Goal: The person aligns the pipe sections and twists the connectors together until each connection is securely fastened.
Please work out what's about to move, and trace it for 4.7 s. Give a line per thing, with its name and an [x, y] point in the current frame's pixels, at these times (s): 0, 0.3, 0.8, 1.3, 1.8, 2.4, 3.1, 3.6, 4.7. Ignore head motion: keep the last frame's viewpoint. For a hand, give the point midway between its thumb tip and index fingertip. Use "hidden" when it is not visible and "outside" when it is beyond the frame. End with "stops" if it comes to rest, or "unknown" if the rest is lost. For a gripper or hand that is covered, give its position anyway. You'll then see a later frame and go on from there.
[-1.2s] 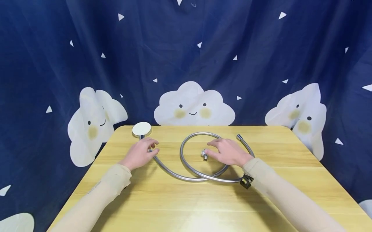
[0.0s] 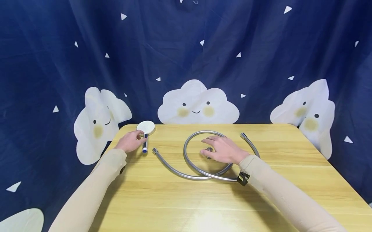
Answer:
left hand: [143, 136] [144, 137] [144, 138] [144, 140] [146, 140] [148, 143] stops
right hand: [201, 147] [199, 147] [197, 148] [196, 149] [196, 151] [192, 152] [180, 153] [174, 157] [165, 166]

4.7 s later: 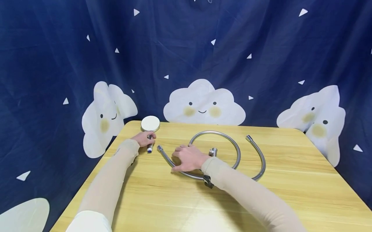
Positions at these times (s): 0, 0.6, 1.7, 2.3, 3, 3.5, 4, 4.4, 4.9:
white and chrome shower head: [151, 128] [151, 128] [149, 128] [146, 128] [145, 128] [144, 127] stops
left hand: [153, 141] [153, 140] [152, 140] [151, 138] [150, 137] [150, 134] [149, 133] [148, 132] [147, 130]
right hand: [170, 164] [168, 163] [169, 162] [169, 161] [167, 160] [167, 160] [168, 160] [170, 159] [167, 152]

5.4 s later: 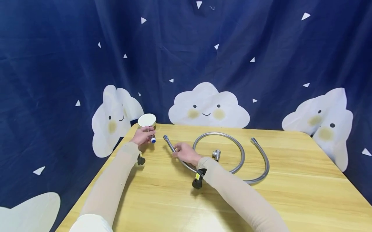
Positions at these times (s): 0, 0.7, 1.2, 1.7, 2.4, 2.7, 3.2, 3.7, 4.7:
white and chrome shower head: [148, 124] [149, 122] [148, 122] [148, 121] [146, 120] [145, 120] stops
right hand: [170, 153] [170, 151] [168, 147] [167, 146] [165, 145] [164, 144] [165, 143] [164, 140] [162, 141]

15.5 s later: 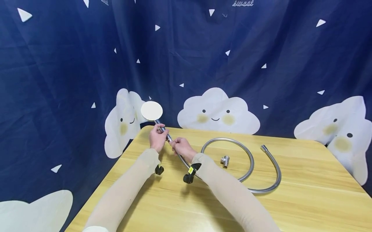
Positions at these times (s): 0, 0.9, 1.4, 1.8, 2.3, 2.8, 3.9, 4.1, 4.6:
white and chrome shower head: [155, 117] [154, 117] [154, 116] [154, 117] [154, 116] [155, 117] [156, 125] [156, 126] [157, 129]
left hand: [165, 128] [164, 128] [165, 128] [165, 127] [165, 127] [166, 128] [165, 134] [165, 135] [165, 137]
right hand: [168, 145] [169, 146] [169, 146] [168, 144] [168, 144] [168, 145] [183, 146] [189, 145] [202, 145]

